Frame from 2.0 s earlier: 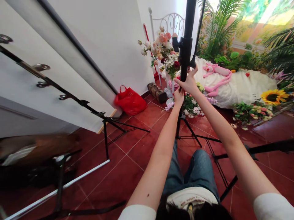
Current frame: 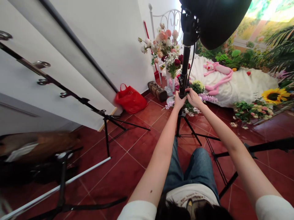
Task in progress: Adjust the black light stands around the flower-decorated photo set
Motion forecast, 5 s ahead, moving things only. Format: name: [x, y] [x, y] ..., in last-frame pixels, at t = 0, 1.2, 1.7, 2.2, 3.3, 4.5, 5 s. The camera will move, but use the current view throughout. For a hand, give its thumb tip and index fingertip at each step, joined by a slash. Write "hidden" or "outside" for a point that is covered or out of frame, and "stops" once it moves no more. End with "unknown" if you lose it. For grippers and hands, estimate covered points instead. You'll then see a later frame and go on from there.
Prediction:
black light stand with dome reflector lamp: [183, 84] [183, 85] [183, 85] [183, 85] [183, 86] [183, 92] [183, 92]
black light stand with boxy studio light: [271, 145] [271, 145] [271, 145] [271, 145] [271, 145] [271, 145] outside
right hand: [187, 95]/[185, 92] [188, 88]/[187, 91] unknown

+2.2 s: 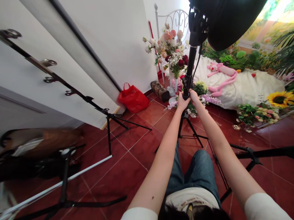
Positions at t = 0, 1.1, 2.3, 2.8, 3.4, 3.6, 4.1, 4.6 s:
black light stand with dome reflector lamp: [187, 86] [187, 87] [188, 93] stops
black light stand with boxy studio light: [273, 153] [273, 153] [273, 153] outside outside outside outside outside
right hand: [187, 86]/[188, 91] [190, 111]/[188, 108] [265, 171]/[257, 165] outside/[292, 179] outside outside outside outside

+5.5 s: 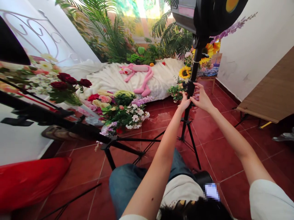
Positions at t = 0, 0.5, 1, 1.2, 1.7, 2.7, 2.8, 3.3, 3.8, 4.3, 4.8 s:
black light stand with dome reflector lamp: [64, 123] [64, 123] [64, 123] [64, 123] [64, 123] [56, 120] [56, 119] [54, 114] [53, 113] [54, 112] [50, 114]
black light stand with boxy studio light: [191, 87] [190, 87] [190, 87] [190, 88] [191, 88] [162, 95] [123, 138] stops
left hand: [194, 97]/[189, 93] [194, 97]/[190, 93] [194, 97]/[190, 94] [194, 97]/[190, 94] [194, 97]/[190, 94] [82, 128]/[77, 132] [72, 123]/[63, 126] [74, 121]/[64, 123] [75, 121]/[68, 123] stops
right hand: [190, 98]/[192, 84] [190, 103]/[192, 110] [194, 100]/[197, 107] [190, 107]/[197, 108] [186, 104]/[192, 109] [190, 103]/[196, 110] [193, 103]/[194, 110] [117, 116]/[121, 121] [77, 116]/[80, 120] [81, 115]/[83, 115] [70, 118]/[78, 120]

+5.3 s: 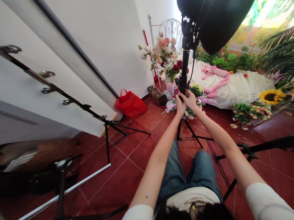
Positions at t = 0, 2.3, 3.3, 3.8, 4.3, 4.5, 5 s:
black light stand with dome reflector lamp: [183, 84] [184, 84] [184, 86] [208, 115] stops
black light stand with boxy studio light: [271, 145] [271, 145] [271, 145] [271, 145] outside outside outside
left hand: [184, 97]/[181, 93] [184, 96]/[183, 95] [186, 97]/[183, 95] [225, 111]/[222, 109] outside stops
right hand: [178, 93]/[180, 91] [188, 93]/[188, 94] [209, 121]/[209, 120] [291, 151]/[283, 147] outside [289, 144]/outside [290, 148]/[293, 152]

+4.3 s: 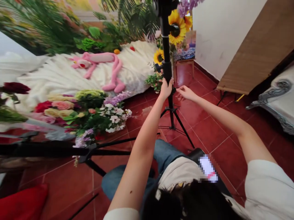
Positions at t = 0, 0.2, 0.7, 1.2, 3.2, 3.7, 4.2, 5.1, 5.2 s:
black light stand with boxy studio light: [168, 73] [170, 74] [167, 71] [168, 71] [165, 68] [162, 62] [164, 64] stops
right hand: [174, 89]/[178, 91] [171, 90]/[176, 91] [173, 92]/[176, 92] [175, 93]/[174, 95] [167, 80]/[169, 59] [161, 70]/[160, 51] unknown

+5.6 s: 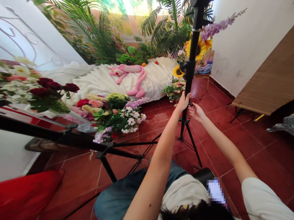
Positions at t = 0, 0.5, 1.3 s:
right hand: [191, 102]/[189, 106] [191, 106]/[193, 107] [185, 107]/[189, 105]

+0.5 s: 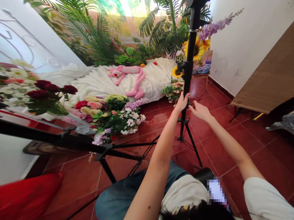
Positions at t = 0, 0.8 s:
right hand: [190, 106]/[192, 107] [184, 107]/[188, 105]

